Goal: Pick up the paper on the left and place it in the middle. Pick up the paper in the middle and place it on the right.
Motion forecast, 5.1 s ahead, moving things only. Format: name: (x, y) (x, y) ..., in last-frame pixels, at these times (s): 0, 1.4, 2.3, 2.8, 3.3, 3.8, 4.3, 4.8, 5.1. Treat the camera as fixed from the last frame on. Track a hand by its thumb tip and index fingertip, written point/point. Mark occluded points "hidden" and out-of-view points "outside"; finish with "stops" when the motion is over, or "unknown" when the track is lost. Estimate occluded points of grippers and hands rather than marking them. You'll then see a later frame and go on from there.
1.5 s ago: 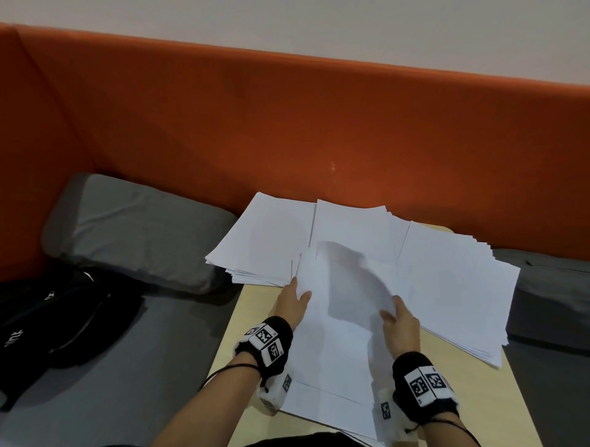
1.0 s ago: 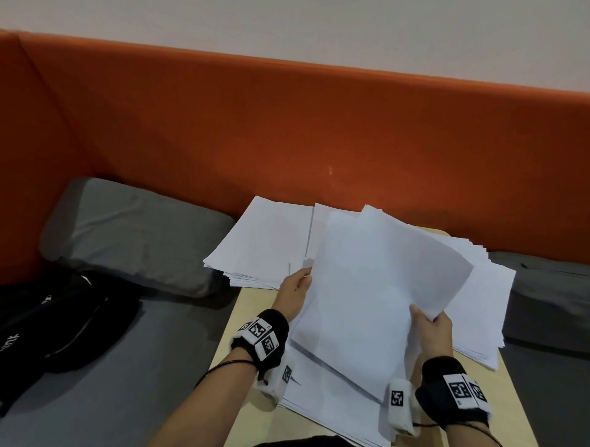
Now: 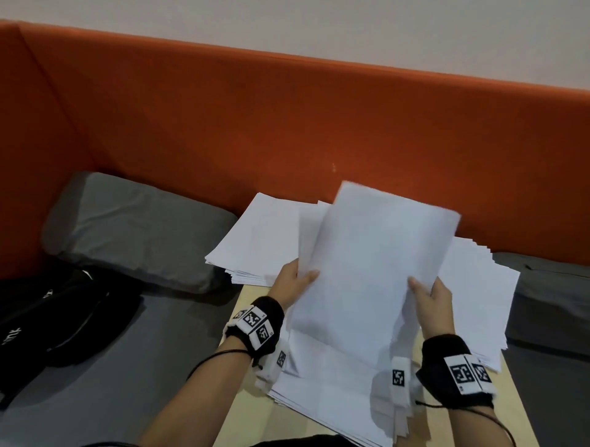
stack of white paper sheets: (367, 277) (347, 323) (358, 298) (384, 228) (372, 289) (355, 331) stops
left hand: (322, 269)/(316, 260) (310, 298)/(305, 277) (317, 290)/(317, 267) (329, 236)/(324, 219) (310, 259)/(311, 250) (302, 297)/(301, 282) (292, 292)/(300, 282) (309, 301)/(307, 278) (312, 305)/(305, 275)
right hand: (411, 279)/(411, 267) (397, 330)/(394, 330) (395, 308)/(409, 303) (411, 255)/(412, 246) (412, 289)/(411, 289) (400, 333)/(399, 335) stops

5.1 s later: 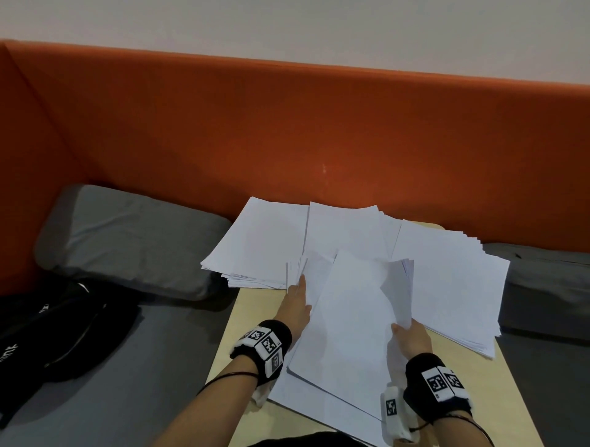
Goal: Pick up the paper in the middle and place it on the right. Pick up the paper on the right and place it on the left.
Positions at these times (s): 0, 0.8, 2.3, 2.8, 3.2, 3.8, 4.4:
stack of white paper sheets: (352, 330) (352, 325) (350, 315) (374, 216) (349, 258) (350, 328) (350, 331)
left hand: (308, 303)/(300, 274) (296, 297)/(300, 296) (306, 280)/(304, 287) (305, 213)/(307, 202) (306, 241)/(304, 223) (298, 307)/(295, 293) (299, 301)/(301, 291)
right hand: (395, 327)/(396, 328) (395, 323)/(399, 325) (387, 306)/(392, 304) (422, 227)/(460, 200) (373, 266)/(372, 265) (398, 325)/(395, 329) (400, 328)/(395, 332)

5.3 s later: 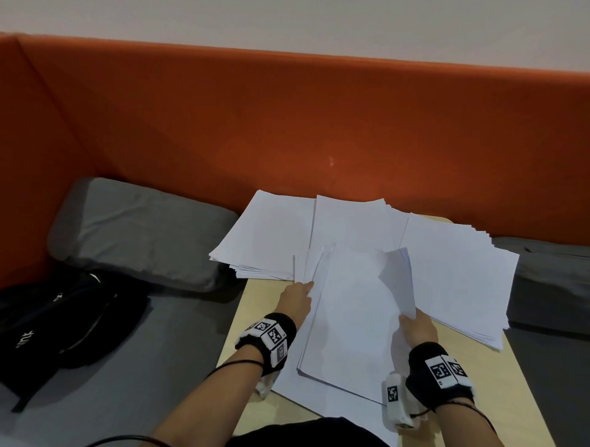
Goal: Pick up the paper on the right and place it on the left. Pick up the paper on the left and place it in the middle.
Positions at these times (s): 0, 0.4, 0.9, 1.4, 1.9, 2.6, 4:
left hand: (304, 296)/(309, 279) (304, 296)/(309, 285) (291, 285)/(287, 273) (298, 288)/(291, 270) (297, 284)/(298, 290) (301, 276)/(311, 283) (310, 276)/(311, 274)
right hand: (406, 320)/(402, 320) (405, 319)/(401, 320) (414, 314)/(411, 315) (396, 316)/(392, 316) (392, 316)/(391, 318) stops

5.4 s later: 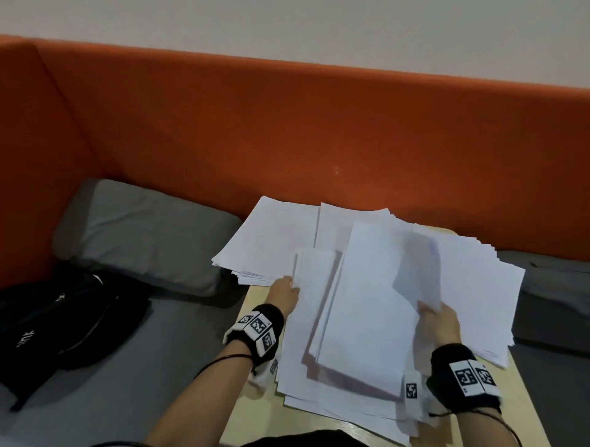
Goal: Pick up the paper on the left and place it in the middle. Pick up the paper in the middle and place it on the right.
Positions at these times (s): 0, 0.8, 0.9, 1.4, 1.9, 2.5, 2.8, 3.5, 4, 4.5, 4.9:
stack of white paper sheets: (376, 306) (364, 312) (369, 288) (376, 266) (380, 313) (359, 342) (358, 343) (360, 343) (361, 302) (372, 260) (382, 298)
left hand: (295, 286)/(293, 286) (330, 295)/(321, 270) (333, 276)/(319, 256) (332, 221)/(323, 198) (308, 300)/(299, 286) (298, 299)/(302, 284) (302, 304)/(301, 289) (307, 298)/(304, 279) (326, 285)/(317, 256) (321, 216)/(311, 196) (309, 266)/(310, 261)
right hand: (419, 304)/(419, 306) (402, 306)/(415, 307) (403, 292)/(417, 288) (409, 251)/(416, 241) (422, 307)/(422, 313) (400, 330)/(402, 333) (401, 330)/(404, 334) (401, 331)/(404, 336) (396, 297)/(408, 292) (412, 249)/(418, 242) (425, 287)/(426, 288)

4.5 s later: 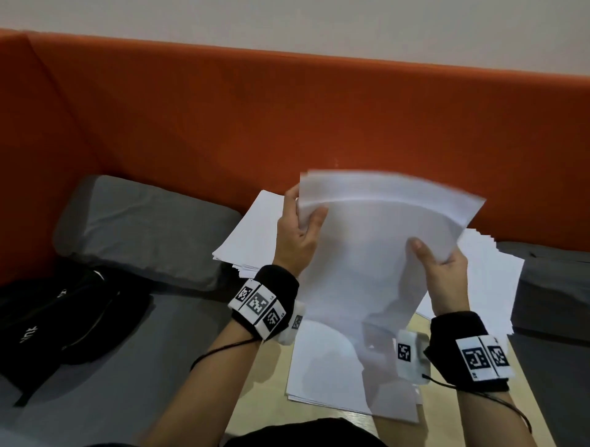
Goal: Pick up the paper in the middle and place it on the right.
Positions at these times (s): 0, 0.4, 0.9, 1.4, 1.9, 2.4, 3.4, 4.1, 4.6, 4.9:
stack of white paper sheets: (373, 251) (383, 289) (361, 335) (367, 326) (378, 280) (371, 262) (385, 280) (360, 335) (359, 335) (353, 335)
left hand: (322, 207)/(312, 187) (310, 259)/(310, 254) (311, 299)/(311, 296) (315, 293)/(325, 278) (332, 249)/(328, 249) (336, 230)/(331, 214) (305, 251)/(305, 250) (304, 276)/(307, 274) (309, 296)/(296, 270) (307, 293)/(302, 280)
right hand: (412, 240)/(418, 232) (425, 277)/(426, 279) (403, 322)/(404, 325) (411, 318)/(415, 322) (415, 275)/(415, 277) (401, 240)/(418, 224) (423, 272)/(424, 278) (401, 325)/(407, 329) (401, 324)/(407, 329) (395, 323)/(400, 326)

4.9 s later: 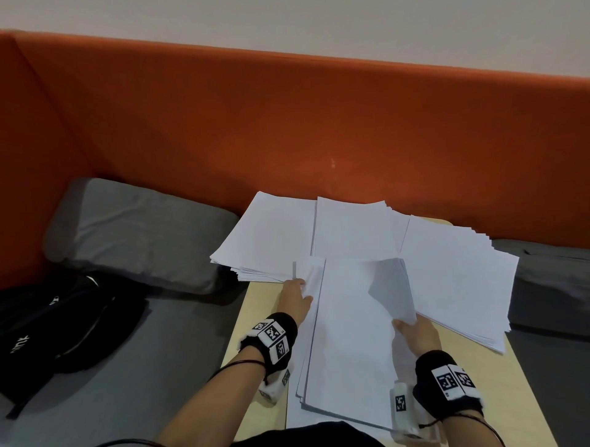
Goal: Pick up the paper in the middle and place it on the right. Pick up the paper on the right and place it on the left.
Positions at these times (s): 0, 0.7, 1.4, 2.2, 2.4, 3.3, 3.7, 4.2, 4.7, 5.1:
stack of white paper sheets: (354, 336) (347, 340) (365, 332) (386, 267) (389, 256) (373, 231) (369, 227) (381, 240) (381, 244) (379, 251)
left hand: (307, 295)/(301, 282) (302, 287)/(296, 279) (320, 272)/(311, 264) (331, 236)/(335, 234) (331, 237)/(328, 221) (328, 230)/(322, 210) (317, 218)/(307, 198) (330, 220)/(333, 213) (333, 239)/(333, 244) (342, 237)/(341, 228)
right hand: (395, 323)/(400, 326) (382, 320)/(389, 323) (401, 318)/(404, 304) (420, 283)/(421, 268) (412, 274)/(424, 245) (387, 253)/(405, 234) (404, 224)/(421, 208) (413, 235)/(421, 227) (403, 249)/(410, 241) (402, 248)/(415, 240)

